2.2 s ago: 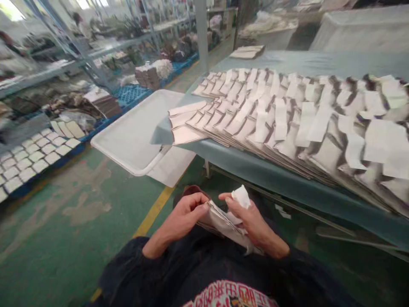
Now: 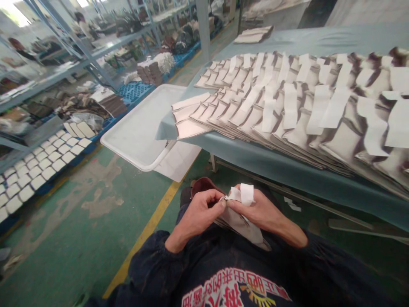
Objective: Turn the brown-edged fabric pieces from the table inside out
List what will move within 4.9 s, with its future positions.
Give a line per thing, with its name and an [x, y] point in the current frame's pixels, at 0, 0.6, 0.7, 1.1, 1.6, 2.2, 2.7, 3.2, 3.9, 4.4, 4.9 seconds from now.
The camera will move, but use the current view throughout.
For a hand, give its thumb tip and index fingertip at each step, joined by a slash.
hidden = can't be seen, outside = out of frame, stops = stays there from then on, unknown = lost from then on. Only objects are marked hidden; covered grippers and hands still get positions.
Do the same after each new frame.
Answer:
brown-edged beige fabric piece: [235, 222] [236, 221] [236, 222] [236, 223] [236, 223] [236, 221] [225, 216] [224, 217] [222, 217] [225, 219] [225, 220]
white fabric strip: [245, 194] [246, 192] [245, 193] [242, 194] [242, 195] [241, 192] [239, 194] [240, 198] stops
left hand: [227, 201]/[225, 208] [227, 202]/[228, 210] [227, 204]/[227, 210] [229, 205]/[225, 211] [225, 204]/[227, 213] [224, 201]/[227, 208] [222, 198]/[223, 207] [220, 198]/[220, 211] [220, 196]/[220, 209] [222, 203]/[220, 212] [219, 202]/[221, 207]
right hand: [226, 202]/[232, 203] [231, 200]/[230, 202] [231, 200]/[230, 203] [226, 200]/[232, 206] [228, 201]/[233, 206] [228, 198]/[234, 204] [224, 196]/[232, 204] [225, 206]/[227, 205] [225, 206]/[223, 198] [226, 202]/[226, 202] [227, 196]/[236, 216]

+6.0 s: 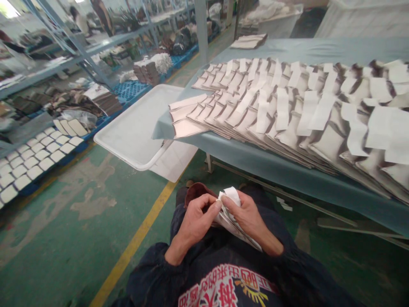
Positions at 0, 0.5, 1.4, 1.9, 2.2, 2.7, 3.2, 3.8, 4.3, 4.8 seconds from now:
brown-edged beige fabric piece: [224, 219] [218, 215] [215, 214] [213, 215] [213, 216] [214, 215] stops
white fabric strip: [231, 196] [234, 201] [228, 203] [227, 204] [227, 203] [227, 203] [229, 198] stops
left hand: [220, 203]/[218, 212] [216, 205]/[221, 204] [214, 204]/[223, 204] [212, 203]/[221, 204] [215, 206]/[220, 205] [217, 207]/[219, 205] [220, 206]/[222, 204] [219, 205]/[219, 201] stops

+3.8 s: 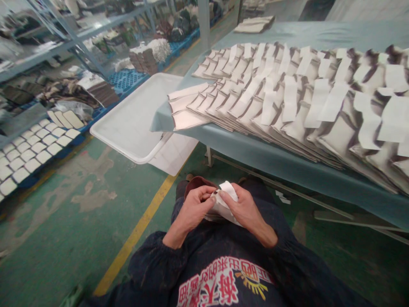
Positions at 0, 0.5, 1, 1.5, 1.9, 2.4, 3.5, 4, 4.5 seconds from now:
brown-edged beige fabric piece: [219, 209] [219, 209] [218, 209] [218, 212] [225, 215] [233, 223] [238, 227] [238, 225] [235, 220]
white fabric strip: [228, 190] [227, 189] [228, 189] [228, 191] [226, 203] [229, 206] [232, 212] [233, 209] [234, 204]
right hand: [220, 191]/[220, 195] [219, 191]/[222, 195] [220, 191]/[221, 194] [217, 191]/[218, 193] [218, 193]/[214, 188] [224, 184]/[232, 195] [226, 195]/[234, 199] [226, 190]/[233, 195] [225, 187]/[231, 192]

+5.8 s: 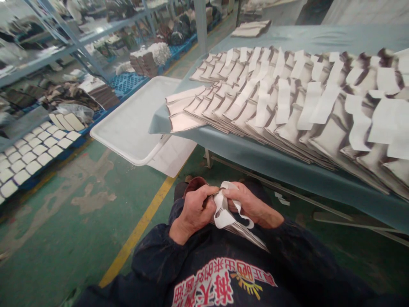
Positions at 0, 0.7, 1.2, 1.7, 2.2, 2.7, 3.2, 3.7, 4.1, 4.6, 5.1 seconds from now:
brown-edged beige fabric piece: [230, 225] [235, 225] [222, 214] [224, 206] [222, 216] [220, 212] [211, 212] [216, 214] [217, 216] [215, 216] [218, 222]
white fabric strip: [223, 210] [233, 211] [238, 225] [238, 224] [240, 229] [237, 241] [246, 253] [244, 247] [245, 255] [241, 242] [224, 226]
left hand: [211, 199]/[219, 193] [218, 199]/[225, 189] [224, 216]/[223, 208] [228, 207]/[228, 212] [228, 206]/[216, 220] [232, 221]/[223, 231] [241, 229]/[222, 246] [230, 236]/[223, 245] [232, 235]/[223, 248] [225, 220]/[215, 232] [217, 205]/[202, 221]
right hand: [220, 192]/[229, 201] [224, 188]/[232, 198] [233, 206]/[242, 215] [237, 207]/[239, 213] [237, 211]/[238, 217] [240, 218]/[242, 230] [235, 214]/[238, 228] [231, 211]/[240, 224] [232, 229]/[233, 232] [231, 199]/[233, 215] [208, 184]/[215, 202]

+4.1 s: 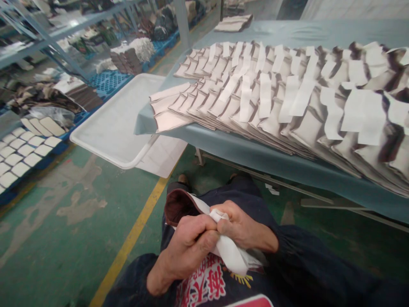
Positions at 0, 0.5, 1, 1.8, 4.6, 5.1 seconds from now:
brown-edged beige fabric piece: [203, 215] [201, 215] [206, 220] [190, 213] hidden hidden
brown-edged beige fabric piece: [167, 108] [167, 108] [167, 108] [167, 108] [159, 105] [129, 107]
white fabric strip: [231, 251] [227, 238] [213, 223] [202, 205] hidden hidden
left hand: [217, 232]/[211, 246] [209, 219]/[202, 231] [205, 203]/[191, 221] [176, 190]/[173, 208] [159, 128]/[167, 141] [106, 114]/[115, 121]
right hand: [216, 227]/[221, 229] [215, 197]/[221, 212] [195, 184]/[203, 201] [198, 212]/[211, 216] unknown

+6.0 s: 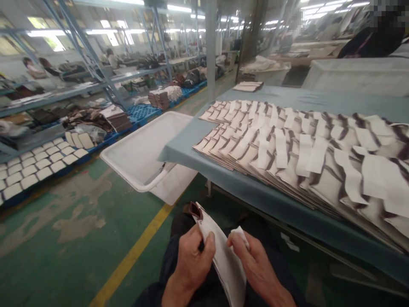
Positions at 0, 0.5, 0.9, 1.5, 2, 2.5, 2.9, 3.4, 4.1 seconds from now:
brown-edged beige fabric piece: [219, 252] [217, 232] [224, 235] [224, 242] [220, 243] [214, 239] [217, 241] [214, 239] [213, 238]
white fabric strip: [239, 236] [236, 247] [257, 252] [249, 260] [249, 272] [234, 240] [233, 235] [233, 236] [231, 241]
left hand: [213, 235]/[215, 242] [218, 232]/[219, 244] [206, 230]/[205, 215] [209, 231]/[210, 227] [216, 263]/[221, 263] [217, 254]/[220, 260] [221, 247]/[220, 255] [219, 243]/[219, 252] [211, 237]/[215, 249]
right hand: [230, 232]/[229, 251] [231, 251]/[226, 248] [243, 248]/[241, 252] [240, 255]/[236, 255] [242, 264]/[236, 267] [218, 252]/[227, 257] [222, 239]/[220, 247] [220, 239]/[220, 246] [219, 244]/[223, 253]

